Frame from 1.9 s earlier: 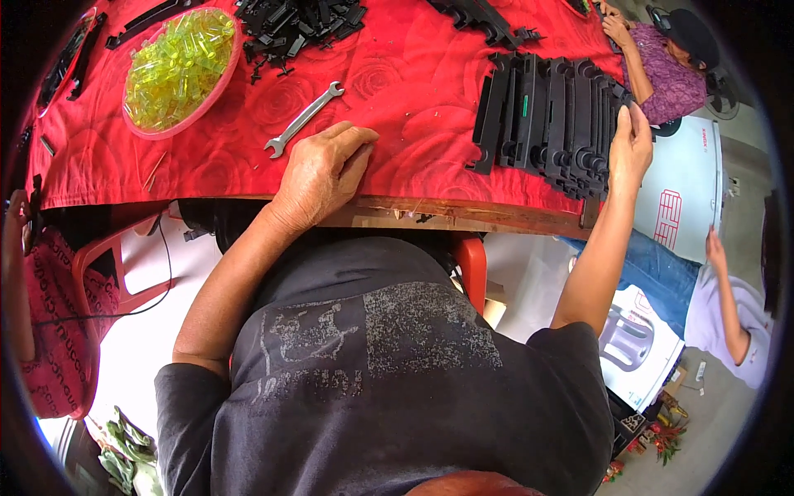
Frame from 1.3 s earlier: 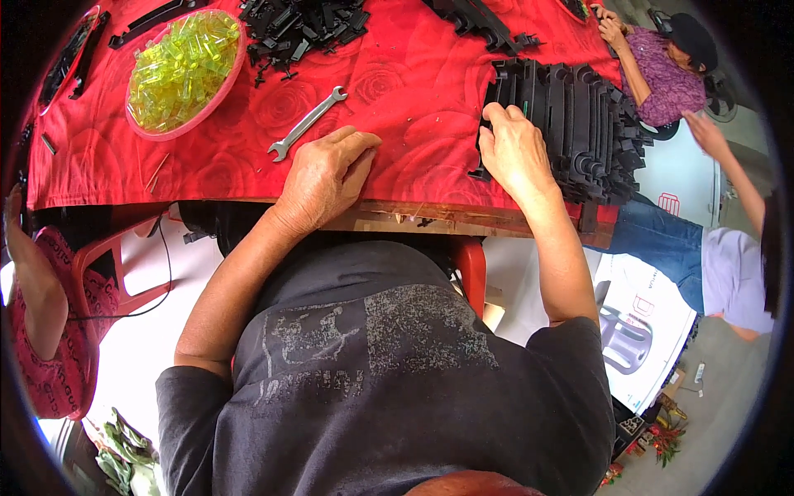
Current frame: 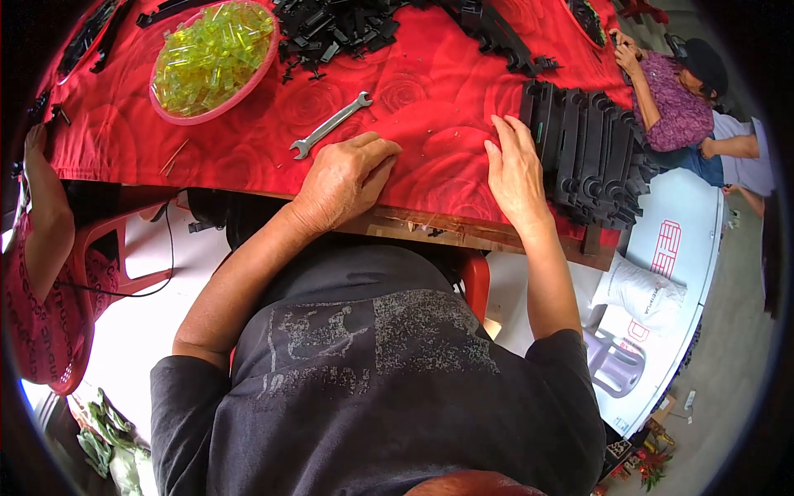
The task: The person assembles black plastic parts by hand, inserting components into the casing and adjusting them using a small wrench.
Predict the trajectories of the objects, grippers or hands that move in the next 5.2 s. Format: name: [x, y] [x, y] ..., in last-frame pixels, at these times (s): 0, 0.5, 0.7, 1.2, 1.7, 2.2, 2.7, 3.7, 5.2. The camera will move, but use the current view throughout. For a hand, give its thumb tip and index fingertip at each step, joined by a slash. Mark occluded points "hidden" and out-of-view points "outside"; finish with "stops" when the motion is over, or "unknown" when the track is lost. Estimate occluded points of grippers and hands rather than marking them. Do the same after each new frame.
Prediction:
long black plastic casing: hidden [479, 3] outside outside [468, 17] [425, 101] [416, 102] [426, 102] [403, 132]
left hand: [387, 165]/[393, 153] [390, 166]/[393, 154] [386, 166]/[388, 155] [391, 165]/[392, 154] [390, 163]/[394, 152] [398, 152]/[393, 139] [396, 158]/[387, 143] [295, 50]/[275, 25] [389, 144]/[383, 112]
right hand: [489, 143]/[498, 117] [460, 20]/outside [428, 7]/outside [444, 15]/[470, 2] [446, 60]/[476, 39] [401, 172]/[425, 141] [424, 109]/[437, 95] [434, 102]/[426, 87] [404, 132]/[404, 110]

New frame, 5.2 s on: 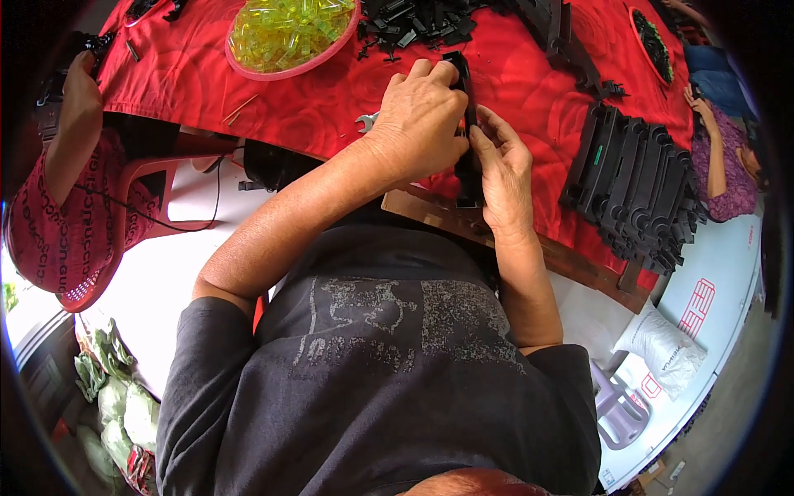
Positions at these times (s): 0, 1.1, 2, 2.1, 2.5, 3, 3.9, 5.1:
long black plastic casing: [469, 129] [474, 127] [487, 133] [487, 132] [493, 133] [490, 133] [488, 128] [499, 131]
left hand: [454, 137]/[454, 106] [464, 126]/[457, 91] [469, 157]/[464, 141] [470, 153]/[464, 139] [477, 146]/[475, 146] [476, 148]/[468, 148] [488, 130]/[480, 158] [483, 146]/[475, 142]
right hand: [471, 128]/[473, 109] [482, 129]/[487, 107] [499, 110]/[496, 96] [499, 109]/[494, 95] [513, 109]/[505, 96] [503, 114]/[502, 98] [503, 119]/[498, 100] [519, 115]/[516, 100]

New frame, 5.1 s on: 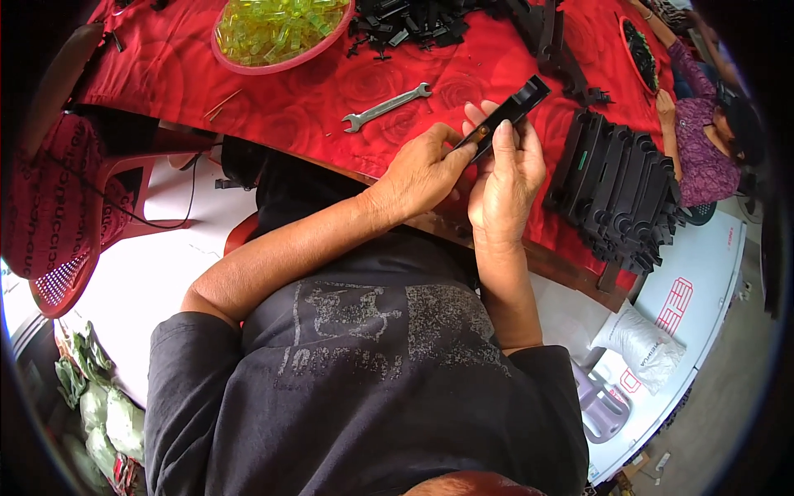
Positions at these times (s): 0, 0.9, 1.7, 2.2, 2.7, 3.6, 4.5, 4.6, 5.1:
left hand: [469, 149]/[459, 144] [455, 182]/[471, 149] [459, 176]/[478, 134] [458, 177]/[470, 145] [460, 178]/[459, 161] [458, 174]/[475, 138] [457, 177]/[464, 150] [458, 174]/[468, 145] [463, 171]/[476, 136]
right hand: [507, 119]/[504, 104] [509, 124]/[497, 118] [505, 120]/[488, 116] [506, 118]/[489, 114] unknown

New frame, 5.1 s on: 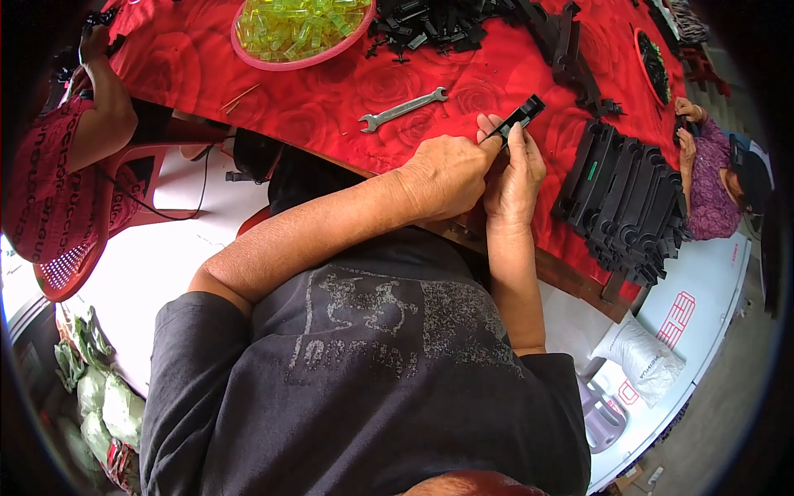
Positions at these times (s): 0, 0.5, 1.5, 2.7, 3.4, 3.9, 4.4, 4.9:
long black plastic casing: [499, 136] [498, 140] [499, 131] [490, 138] [484, 146] [477, 154] [478, 166] [485, 168]
left hand: [475, 176]/[489, 142] [472, 176]/[468, 162] [480, 146]/[478, 129] [454, 137]/[451, 129] [478, 110]/[478, 108] [475, 134]/[473, 121] [462, 147]/[457, 136] [467, 146]/[463, 141]
right hand: [520, 125]/[501, 116] [519, 124]/[506, 117] [513, 126]/[498, 121] [512, 121]/[498, 119] [507, 126]/[489, 124] [495, 136]/[482, 129] [491, 161]/[474, 151] [501, 162]/[480, 153]

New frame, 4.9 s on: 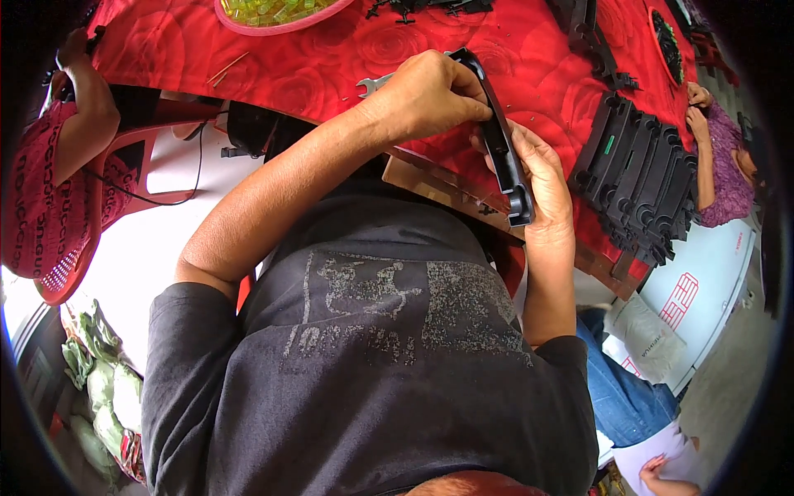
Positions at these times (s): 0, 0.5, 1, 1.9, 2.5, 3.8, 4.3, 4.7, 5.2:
long black plastic casing: [499, 136] [499, 137] [500, 138] [497, 137] [491, 129] [493, 129] [493, 129] [494, 128] [491, 112]
left hand: [479, 113]/[475, 107] [482, 114]/[476, 111] [478, 112]/[471, 107] [478, 121]/[472, 114] [481, 123]/[475, 113] [481, 124]/[473, 115] [479, 122]/[473, 112] [480, 120]/[474, 110] [484, 167]/[497, 139]
right hand: [516, 131]/[493, 120] [517, 130]/[491, 119] [517, 131]/[492, 121] [511, 143]/[490, 127] [500, 161]/[496, 131] [496, 154]/[493, 145] [491, 151]/[489, 153] [493, 150]/[494, 150] [500, 144]/[499, 143]

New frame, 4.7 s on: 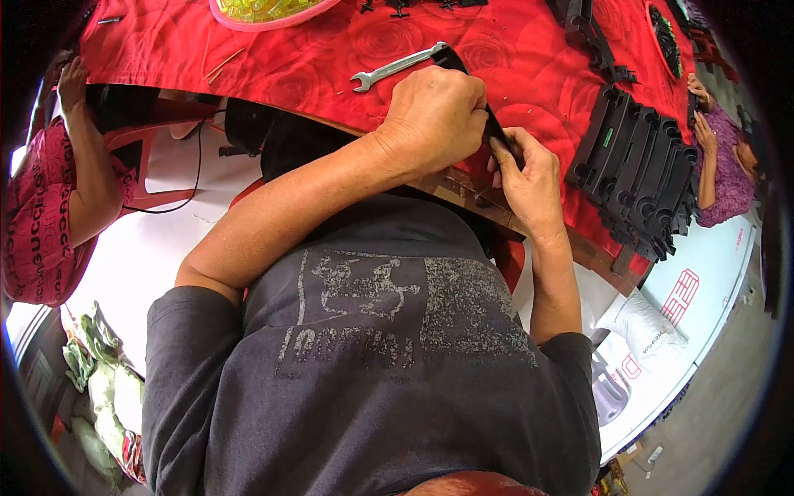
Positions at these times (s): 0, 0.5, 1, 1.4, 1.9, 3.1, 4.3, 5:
long black plastic casing: [491, 122] [489, 105] [489, 103] [492, 100] [495, 91] stops
small silver wrench: [398, 66] [398, 66] [398, 66] [398, 66] [398, 66] [398, 66] [406, 69] [439, 77]
left hand: [477, 114]/[471, 104] [482, 161]/[495, 132] [475, 169]/[492, 129] [477, 172]/[495, 115] [480, 168]/[493, 106] [481, 148]/[479, 90] [392, 77]/[376, 63] [424, 79]/[415, 77]
right hand: [491, 144]/[492, 144] [499, 138]/[497, 137] [500, 138]/[497, 136] [502, 136]/[501, 134] [505, 126]/[504, 129] [501, 123]/[505, 128] [499, 124]/[505, 130] [507, 125]/[513, 127]

